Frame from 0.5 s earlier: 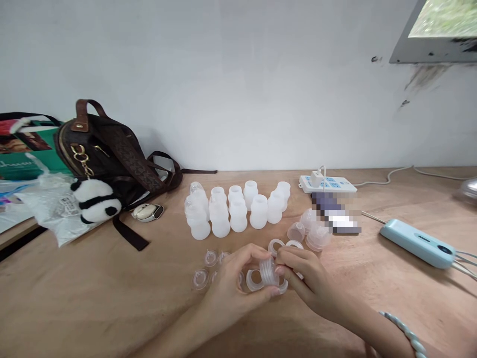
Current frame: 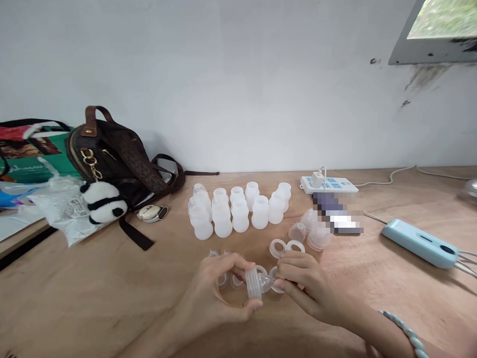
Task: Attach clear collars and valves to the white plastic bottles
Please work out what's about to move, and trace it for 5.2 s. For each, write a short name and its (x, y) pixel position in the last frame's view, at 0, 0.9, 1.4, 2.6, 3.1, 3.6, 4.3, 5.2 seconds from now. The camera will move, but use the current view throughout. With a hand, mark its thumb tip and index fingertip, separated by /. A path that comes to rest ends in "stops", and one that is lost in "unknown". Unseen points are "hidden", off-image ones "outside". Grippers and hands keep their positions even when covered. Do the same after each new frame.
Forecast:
white plastic bottle: (220, 197) (220, 197) (218, 190) (251, 233) (245, 254) (240, 264) (244, 251) (243, 254)
clear screw collar: (253, 283) (279, 257) (280, 253) (285, 245) (277, 253) (274, 263) (278, 250) (273, 249)
clear silicone nipple valve: (267, 282) (291, 259) (293, 255) (298, 249) (288, 254) (289, 253) (289, 251) (286, 247)
left hand: (259, 304)/(254, 276) (222, 184)/(231, 181) (214, 187)/(218, 180) (257, 248)/(259, 223) (249, 257)/(242, 251) (242, 248)/(241, 263) (249, 263)/(245, 243) (247, 254)/(244, 252)
right hand: (275, 279)/(291, 300) (277, 267)/(277, 246) (278, 261)/(278, 241) (281, 252)/(282, 230) (283, 254)/(272, 241) (289, 259)/(269, 254) (274, 264)/(273, 238) (273, 264)/(270, 241)

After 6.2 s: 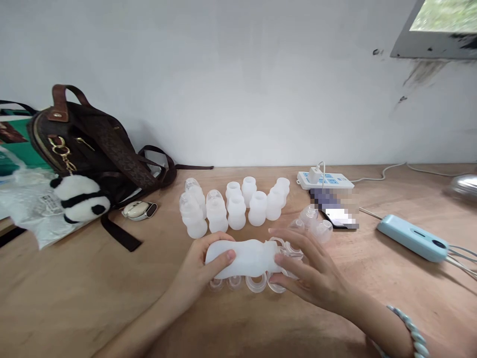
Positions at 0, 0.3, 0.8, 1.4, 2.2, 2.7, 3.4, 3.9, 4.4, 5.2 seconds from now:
white plastic bottle: (237, 259) (242, 263) (244, 274) (222, 255) (235, 259) (243, 268) (241, 266) (214, 229) (218, 234) (215, 226)
clear screw collar: (273, 257) (279, 266) (279, 264) (259, 242) (270, 255) (278, 263) (273, 266) (208, 214) (219, 217) (214, 209)
clear silicone nipple valve: (288, 255) (294, 268) (293, 262) (282, 235) (291, 254) (296, 265) (294, 266) (208, 206) (220, 208) (215, 205)
clear dome cap: hidden hidden hidden hidden (291, 255) (296, 265) (294, 266) (205, 206) (220, 207) (213, 200)
left hand: (239, 250)/(236, 252) (246, 260)/(243, 254) (249, 289)/(249, 257) (238, 258)/(232, 237) (244, 268)/(239, 247) (250, 279)/(246, 256) (247, 274)/(250, 244) (226, 235)/(221, 227) (227, 237)/(221, 235) (215, 237)/(209, 246)
right hand: (276, 271)/(272, 257) (281, 275)/(275, 256) (280, 266)/(277, 265) (302, 222)/(295, 225) (288, 260)/(275, 241) (273, 281)/(269, 254) (273, 281)/(277, 244) (282, 262)/(284, 231) (279, 263)/(280, 238) (277, 265)/(276, 245)

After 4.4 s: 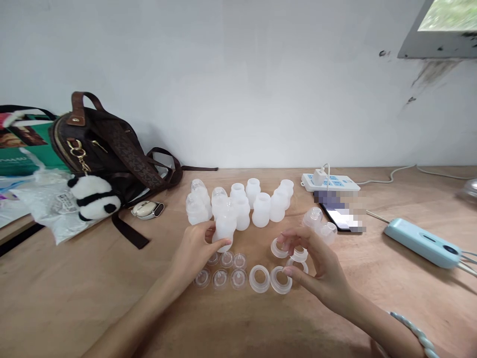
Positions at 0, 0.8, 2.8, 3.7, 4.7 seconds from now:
clear screw collar: (225, 217) (220, 208) stops
clear screw collar: hidden hidden (290, 240) (273, 262) (270, 273)
clear silicone nipple valve: (213, 258) (213, 258) (207, 255) (269, 261) (280, 273)
left hand: (231, 237)/(226, 234) (220, 236)/(214, 246) (203, 256)/(210, 257) (284, 277)/(269, 251) (284, 291)/(280, 263)
right hand: (283, 263)/(284, 239) (281, 265)/(280, 245) (292, 245)/(292, 253) (274, 273)/(274, 257) (281, 267)/(287, 282)

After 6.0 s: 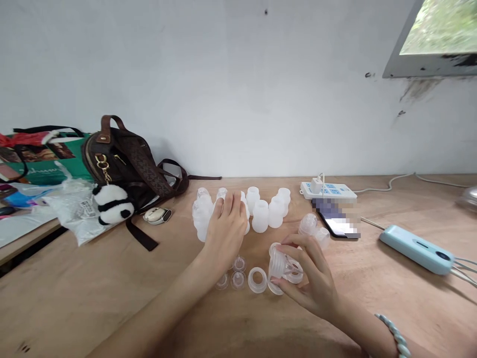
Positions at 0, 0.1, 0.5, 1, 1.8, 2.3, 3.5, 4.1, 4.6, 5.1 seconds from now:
white plastic bottle: (241, 217) (242, 217) (250, 226) (248, 246) (241, 259) (240, 259) (245, 258) (248, 264) (252, 269) (245, 260)
clear screw collar: (277, 264) (277, 264) (279, 262) (282, 252) (273, 259) (271, 256) (273, 253) (278, 262) (281, 264) (272, 248)
clear silicone nipple valve: (291, 268) (291, 269) (293, 266) (294, 255) (285, 260) (281, 257) (285, 253) (290, 260) (293, 262) (285, 242)
left hand: (240, 216)/(241, 204) (240, 216)/(240, 207) (246, 233)/(255, 233) (250, 259)/(254, 233) (251, 261)/(250, 251) (250, 257)/(249, 250) (257, 268)/(256, 251) (261, 274)/(260, 256) (264, 287)/(262, 261) (255, 269)/(256, 252)
right hand: (276, 271)/(276, 251) (275, 271)/(276, 251) (279, 268)/(279, 248) (281, 261)/(282, 240) (277, 268)/(271, 243) (280, 261)/(267, 254) (275, 261)/(273, 232) (288, 242)/(276, 234) (274, 267)/(281, 265) (310, 222)/(300, 222)

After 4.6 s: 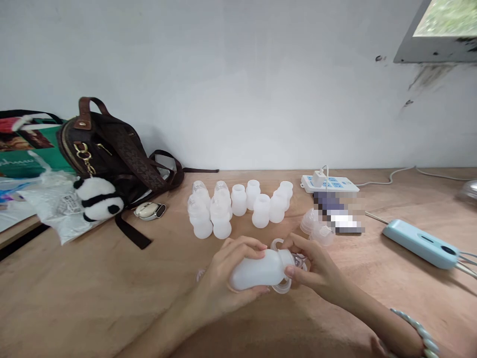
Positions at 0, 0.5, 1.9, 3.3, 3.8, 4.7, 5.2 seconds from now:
white plastic bottle: (255, 271) (248, 261) (254, 270) (251, 221) (237, 215) stops
clear screw collar: (286, 264) (277, 247) (285, 263) (275, 205) (238, 200) (240, 203) (240, 203)
clear silicone nipple valve: (299, 262) (291, 240) (299, 261) (285, 198) hidden hidden hidden
clear dome cap: hidden (309, 222) (301, 261) (287, 198) (265, 197) (240, 196) (240, 196)
clear screw collar: (278, 245) (278, 245) (278, 245) (278, 245) (278, 245) (274, 245) (280, 234)
clear silicone nipple valve: (201, 275) (201, 275) (201, 275) (201, 275) (201, 275) (224, 246) (245, 243)
left hand: (268, 289)/(266, 261) (258, 269)/(260, 252) (267, 285)/(263, 259) (216, 256)/(205, 236) (188, 237)/(175, 229) (225, 249)/(232, 244) (254, 249)/(250, 239)
right hand: (279, 268)/(285, 264) (319, 218)/(306, 218) (279, 287)/(273, 243) (265, 215)/(277, 189) (232, 207)/(237, 189) (275, 245)/(273, 240) (281, 244)/(277, 224)

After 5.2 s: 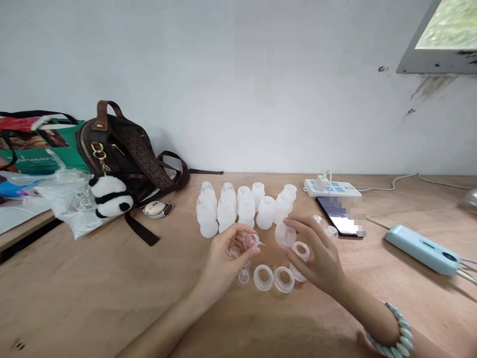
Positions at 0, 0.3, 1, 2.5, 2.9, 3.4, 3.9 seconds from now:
white plastic bottle: (244, 193) (244, 193) (244, 193) (244, 193) (244, 193) (243, 186) (272, 224)
clear screw collar: (285, 234) (265, 257) (264, 253) (270, 264) (293, 234) (293, 230) (311, 220)
clear silicone nipple valve: (251, 242) (263, 259) (269, 257) (283, 271) (306, 243) (305, 240) (322, 228)
left hand: (260, 247)/(256, 238) (267, 260)/(263, 239) (269, 261)/(268, 246) (284, 295)/(274, 268) (237, 177)/(245, 173) (240, 188)/(242, 184) (264, 224)/(271, 218)
right hand: (286, 244)/(282, 224) (269, 270)/(260, 250) (272, 258)/(278, 263) (268, 286)/(265, 254) (290, 246)/(293, 225) (289, 242)/(291, 223) (303, 230)/(307, 213)

